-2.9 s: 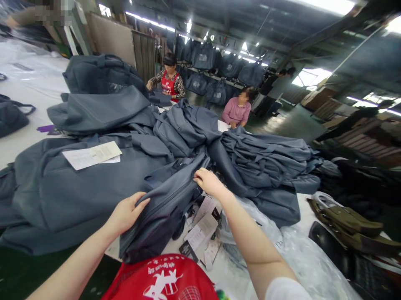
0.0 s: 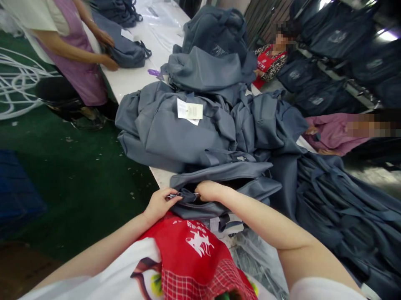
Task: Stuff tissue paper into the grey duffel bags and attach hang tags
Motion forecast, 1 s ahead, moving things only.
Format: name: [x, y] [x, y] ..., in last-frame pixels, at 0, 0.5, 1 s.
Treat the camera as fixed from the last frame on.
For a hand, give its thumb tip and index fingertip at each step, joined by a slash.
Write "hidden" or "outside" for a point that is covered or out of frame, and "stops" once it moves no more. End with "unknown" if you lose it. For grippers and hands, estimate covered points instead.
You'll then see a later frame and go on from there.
folded grey shoulder strap: [187, 197] [176, 196] [170, 197]
left hand: [180, 197]/[178, 195] [178, 197]/[175, 195] [170, 200]/[168, 199]
right hand: [202, 198]/[200, 200] [177, 202]/[177, 202] [173, 198]/[178, 199]

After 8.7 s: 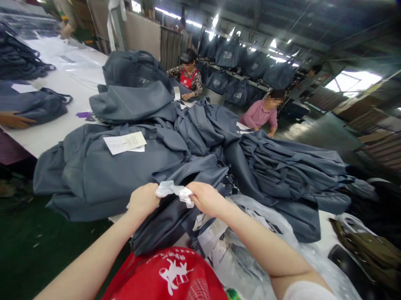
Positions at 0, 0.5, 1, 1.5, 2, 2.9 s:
grey duffel bag: [180, 207] [184, 201] [184, 202] [188, 215] [185, 213] [185, 202]
crumpled white tissue paper: [166, 189] [171, 201] [152, 185] [185, 179] [207, 188] [180, 183]
left hand: [158, 190]/[157, 194] [164, 201]/[163, 206] [147, 184]/[148, 173] [214, 188]/[211, 182] [218, 189]/[212, 184] [185, 177]/[186, 175]

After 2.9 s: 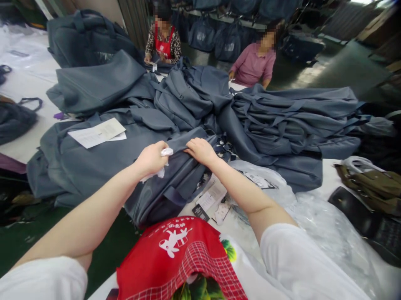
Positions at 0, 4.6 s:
grey duffel bag: [170, 179] [167, 200]
right hand: [184, 150]/[187, 147] [214, 231]/[212, 225]

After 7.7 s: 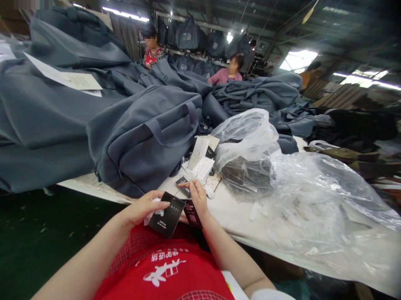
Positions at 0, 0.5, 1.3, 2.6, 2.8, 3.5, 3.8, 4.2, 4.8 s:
crumpled white tissue paper: [154, 212] [152, 208] [170, 199] [142, 201] [135, 205] [61, 239] [69, 224] [97, 223] [121, 203]
black hang tag with string: [167, 215] [165, 213] [181, 209] [149, 207] [144, 212] [87, 211] [93, 205] [114, 213] [132, 209]
left hand: [171, 204]/[174, 203] [174, 202]/[177, 203] [181, 200]/[181, 197] [152, 195]/[154, 185] [148, 203]/[151, 185] [89, 220]/[86, 205] [96, 211]/[97, 193] [116, 218]/[114, 183] [141, 199]/[144, 200]
right hand: [190, 183]/[184, 188] [194, 183]/[191, 185] [192, 178]/[189, 186] [181, 161]/[183, 167] [168, 158]/[168, 162] [99, 221]/[117, 219] [108, 214]/[110, 208] [123, 222]/[131, 219] [156, 155]/[152, 161]

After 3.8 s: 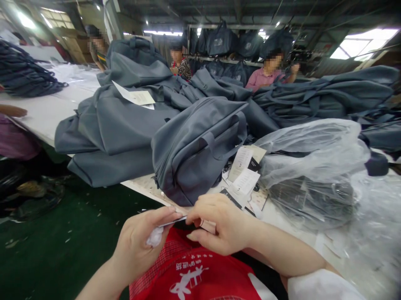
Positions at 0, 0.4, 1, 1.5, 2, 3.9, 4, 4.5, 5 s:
grey duffel bag: [199, 150] [199, 150] [199, 150] [199, 150] [200, 163] [205, 159] [205, 160] [205, 161] [199, 159]
crumpled white tissue paper: [155, 237] [178, 241] [189, 219] [177, 179] hidden [195, 138] [196, 137] [198, 152] [178, 129]
black hang tag with string: [172, 221] [189, 233] [206, 232] [183, 196] [177, 127] [203, 153] [206, 152] [215, 153] [217, 149]
left hand: [169, 224]/[174, 209] [186, 235]/[191, 202] [208, 219]/[208, 219] [199, 171]/[193, 174] [200, 115]/[197, 116] [195, 130]/[202, 127] [196, 130]/[203, 127] [207, 133]/[206, 146] [187, 118]/[184, 125]
right hand: [190, 235]/[188, 228] [199, 245]/[202, 240] [230, 177]/[221, 181] [207, 159]/[204, 155] [207, 120]/[198, 113] [213, 193]/[209, 174] [208, 198]/[206, 173] [234, 159]/[223, 153] [223, 151]/[221, 149]

